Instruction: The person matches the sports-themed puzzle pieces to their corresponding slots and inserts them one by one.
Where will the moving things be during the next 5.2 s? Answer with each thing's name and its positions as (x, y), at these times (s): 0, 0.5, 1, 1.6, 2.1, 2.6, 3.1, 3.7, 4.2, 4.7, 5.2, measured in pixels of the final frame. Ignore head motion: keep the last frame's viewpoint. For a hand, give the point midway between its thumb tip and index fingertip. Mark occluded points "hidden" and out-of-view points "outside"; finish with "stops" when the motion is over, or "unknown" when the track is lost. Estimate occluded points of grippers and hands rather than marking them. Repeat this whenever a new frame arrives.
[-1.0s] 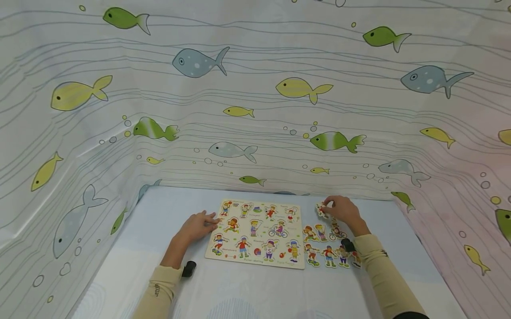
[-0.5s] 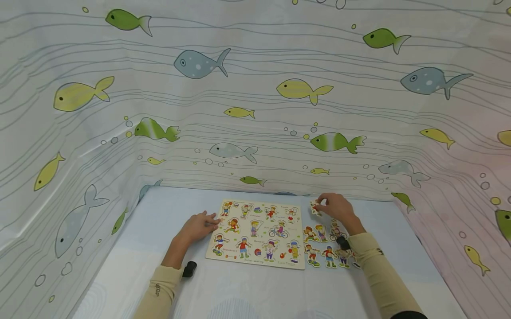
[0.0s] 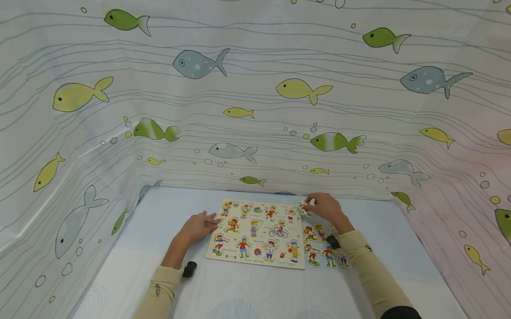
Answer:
puzzle piece of child in red playing football: (305, 209) (297, 209) (289, 209) (279, 210) (273, 212) stops
right hand: (302, 206) (295, 204) (287, 205) (276, 207) (271, 208) stops

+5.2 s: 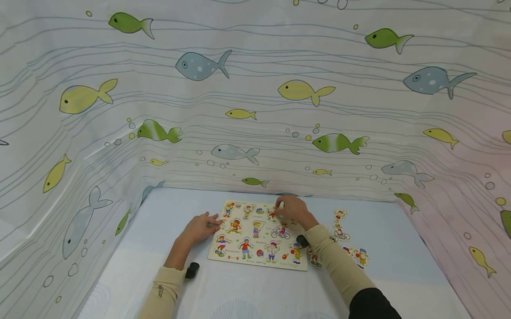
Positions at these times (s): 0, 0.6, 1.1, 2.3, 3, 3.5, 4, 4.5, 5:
right hand: (270, 212) (274, 211) (276, 211) (294, 212) (304, 212) (312, 212) (320, 211) (328, 213) (334, 215)

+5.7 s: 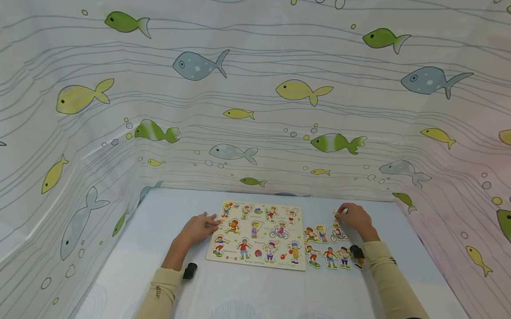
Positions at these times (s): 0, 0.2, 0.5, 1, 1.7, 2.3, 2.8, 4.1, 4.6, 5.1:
puzzle piece of child in yellow and red: (338, 215) (337, 214) (336, 214) (329, 213) (322, 211) (311, 212) (305, 213) (294, 215) stops
right hand: (335, 217) (334, 216) (334, 215) (327, 212) (318, 209) (308, 211) (302, 211) (288, 215) stops

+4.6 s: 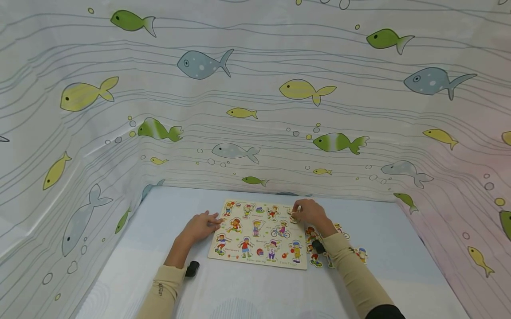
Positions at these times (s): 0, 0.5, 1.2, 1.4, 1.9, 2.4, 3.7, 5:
right hand: (289, 215) (288, 217) (289, 216) (291, 215) (294, 217) (298, 221) (308, 234) (308, 237)

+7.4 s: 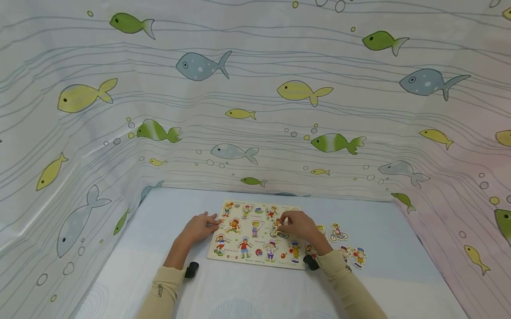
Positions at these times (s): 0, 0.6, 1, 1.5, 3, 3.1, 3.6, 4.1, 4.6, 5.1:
puzzle piece of running child in orange: (279, 227) (262, 225) (253, 224) (245, 224) (233, 226) stops
right hand: (275, 228) (259, 226) (249, 226) (241, 226) (229, 228) (228, 227) (232, 225) (237, 224) (238, 227) (246, 227)

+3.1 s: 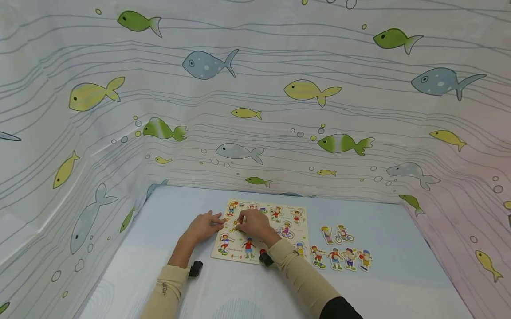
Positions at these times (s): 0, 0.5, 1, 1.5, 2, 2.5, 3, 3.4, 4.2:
right hand: (233, 227) (236, 224) (241, 224) (243, 227) (251, 227) (259, 228) (269, 228) (277, 229) (294, 226)

